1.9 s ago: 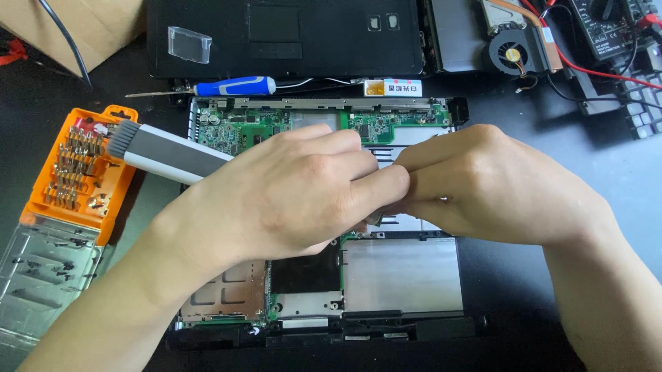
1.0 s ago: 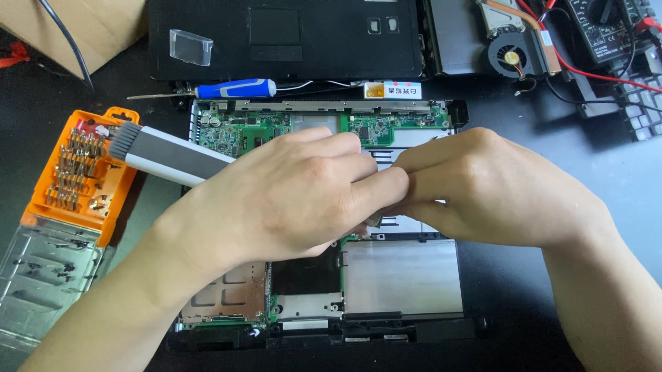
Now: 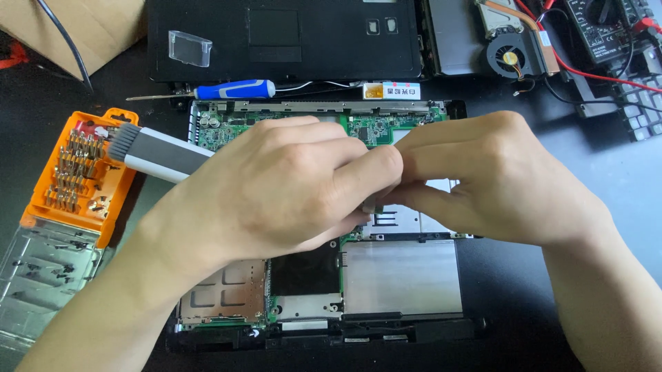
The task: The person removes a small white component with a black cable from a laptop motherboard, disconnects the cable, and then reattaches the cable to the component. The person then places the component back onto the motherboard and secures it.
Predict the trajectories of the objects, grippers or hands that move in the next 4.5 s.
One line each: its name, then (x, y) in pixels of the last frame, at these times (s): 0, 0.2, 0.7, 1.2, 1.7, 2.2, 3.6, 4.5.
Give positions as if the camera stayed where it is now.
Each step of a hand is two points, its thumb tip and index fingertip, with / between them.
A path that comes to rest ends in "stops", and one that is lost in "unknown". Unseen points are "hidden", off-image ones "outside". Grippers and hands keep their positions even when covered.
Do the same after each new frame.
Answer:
small white circuit module with black cable: (373, 207) (374, 211) (375, 215) (373, 204) (386, 202) (403, 224) (415, 181) (388, 158)
left hand: (365, 183)/(367, 177) (365, 202)/(364, 189) (373, 207)/(360, 200) (374, 201)/(348, 189) (391, 191)/(354, 190) (411, 209)/(395, 191) (357, 218)/(341, 209) (361, 182)/(355, 191)
right hand: (388, 182)/(390, 191) (389, 190)/(389, 198) (389, 202)/(386, 199) (389, 197)/(388, 170) (397, 185)/(393, 161) (431, 229)/(410, 178) (431, 202)/(431, 158) (403, 171)/(400, 139)

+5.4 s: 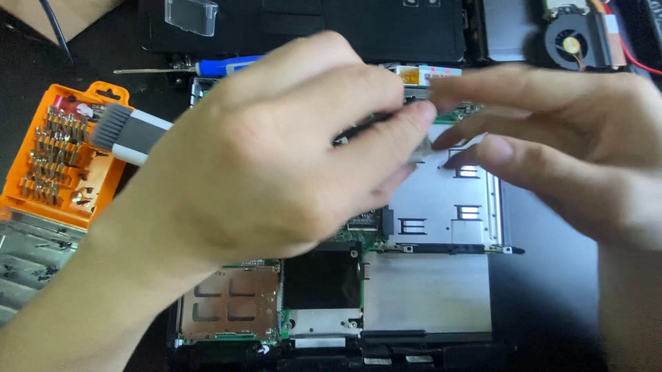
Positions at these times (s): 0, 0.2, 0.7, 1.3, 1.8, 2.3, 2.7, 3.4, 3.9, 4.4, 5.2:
small white circuit module with black cable: (416, 148) (398, 131) (404, 160) (391, 182) (385, 176) (385, 174) (386, 170) (376, 158) (384, 167) stops
left hand: (411, 120)/(412, 102) (426, 124)/(427, 108) (398, 161)/(409, 136) (357, 178)/(367, 187) (372, 194)/(391, 191) (373, 174)/(396, 185) (381, 182)/(385, 181) (384, 183)/(373, 185) (376, 213)/(385, 183) (371, 218)/(397, 184) (366, 220)/(396, 178)
right hand: (479, 149)/(434, 87) (481, 108)/(488, 82) (495, 105)/(499, 89) (488, 103)/(494, 85) (487, 103)/(492, 83) (481, 100)/(489, 81) (475, 101)/(484, 78) (399, 154)/(386, 142) (390, 145)/(400, 143) (413, 155)/(396, 161) (455, 136)/(432, 122)

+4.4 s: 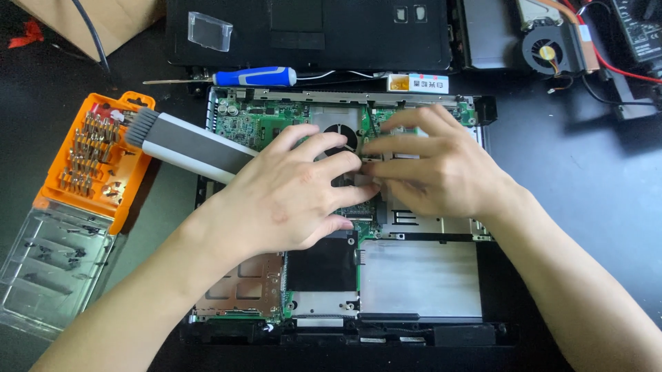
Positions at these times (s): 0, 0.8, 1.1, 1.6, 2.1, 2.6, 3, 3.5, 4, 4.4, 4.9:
small white circuit module with black cable: (363, 180) (363, 176) (361, 175) (361, 174) (353, 145) (350, 136) (361, 142) (385, 198) (388, 199) (402, 206) (393, 206)
left hand: (347, 226)/(371, 194) (342, 227)/(370, 189) (344, 213)/(368, 192) (345, 184)/(367, 189) (344, 165)/(363, 160) (319, 162)/(360, 153) (331, 168)/(374, 160) (361, 201)/(379, 171) (370, 219)/(382, 201) (384, 207)/(384, 198) (365, 208)/(374, 208)
right hand: (383, 168)/(368, 173) (421, 150)/(400, 137) (438, 124)/(430, 115) (456, 114)/(445, 105) (454, 117)/(446, 108) (450, 123)/(442, 113) (431, 128)/(426, 110) (394, 185)/(396, 179) (399, 174)/(407, 181) (399, 185)/(410, 188) (410, 245)/(420, 204)

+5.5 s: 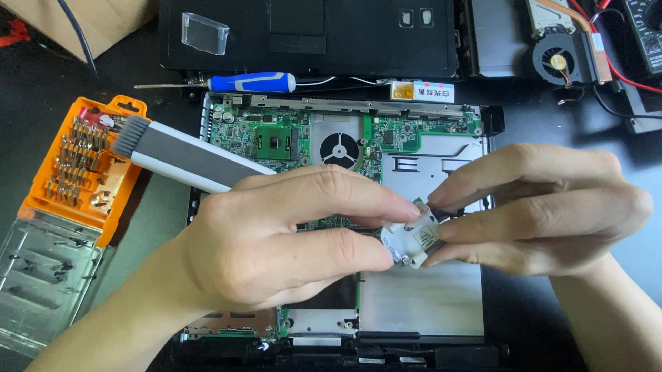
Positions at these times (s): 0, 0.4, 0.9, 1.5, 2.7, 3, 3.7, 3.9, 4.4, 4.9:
small white circuit module with black cable: (412, 237) (402, 232) (398, 222) (401, 227) (395, 200) (405, 192) (404, 173) (403, 176) (383, 169) (393, 207)
left hand: (383, 240)/(393, 245) (403, 250)/(415, 179) (389, 238)/(405, 180) (401, 250)/(408, 198) (396, 220)/(394, 188) (376, 204)/(399, 171) (388, 198)/(398, 153) (378, 193)/(398, 151) (359, 181)/(373, 153) (369, 192)/(402, 188)
right hand: (430, 259)/(443, 230) (419, 244)/(429, 240) (430, 242)/(479, 195) (428, 220)/(431, 216) (415, 235)/(402, 166) (416, 224)/(412, 155) (406, 205)/(448, 88) (400, 215)/(446, 91) (425, 183)/(464, 76) (427, 216)/(407, 228)

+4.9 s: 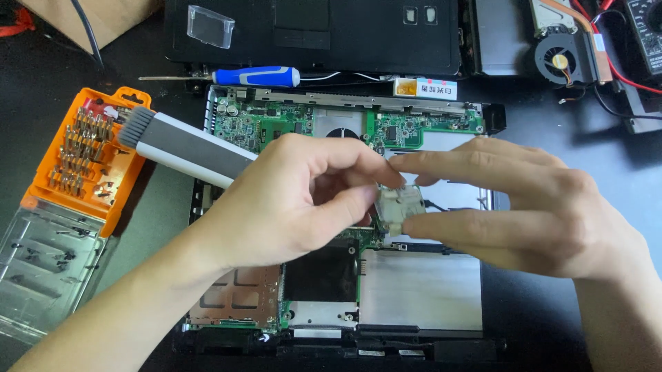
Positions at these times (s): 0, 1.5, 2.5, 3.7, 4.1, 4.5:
small white circuit module with black cable: (399, 207) (420, 226) (442, 244) (370, 176) (356, 180) (343, 175)
left hand: (375, 191)/(408, 188) (394, 205)/(419, 196) (420, 244)/(428, 238) (346, 169)/(352, 134) (351, 183)/(355, 145) (350, 189)/(358, 153)
right hand: (433, 216)/(413, 227) (424, 238)/(423, 247) (465, 245)/(451, 224) (374, 187)/(371, 178) (362, 183)/(359, 183) (378, 190)/(356, 190)

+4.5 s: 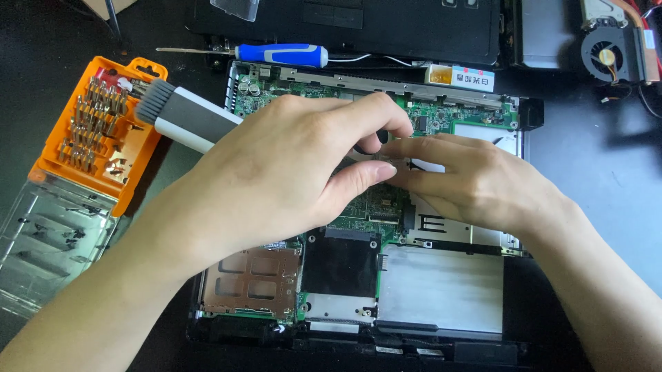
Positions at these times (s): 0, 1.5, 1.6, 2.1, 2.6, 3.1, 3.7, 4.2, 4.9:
small white circuit module with black cable: (374, 160) (396, 161) stops
gray and white cleaning brush: (201, 122) (201, 122) (201, 122) (233, 101) stops
left hand: (390, 175)/(401, 137) (389, 178)/(379, 177) (387, 175)/(381, 172) (380, 181)/(378, 174) (380, 192)/(382, 167) (378, 196)/(368, 176) (379, 194)/(368, 180) (374, 178)/(362, 183) (381, 175)/(369, 177)
right hand: (410, 178)/(387, 177) (456, 177)/(457, 177) (457, 180)/(456, 179) (471, 184)/(464, 170) (462, 196)/(462, 167) (455, 151)/(453, 146) (436, 126)/(423, 124) (430, 141)/(417, 144) (411, 168)/(416, 141)

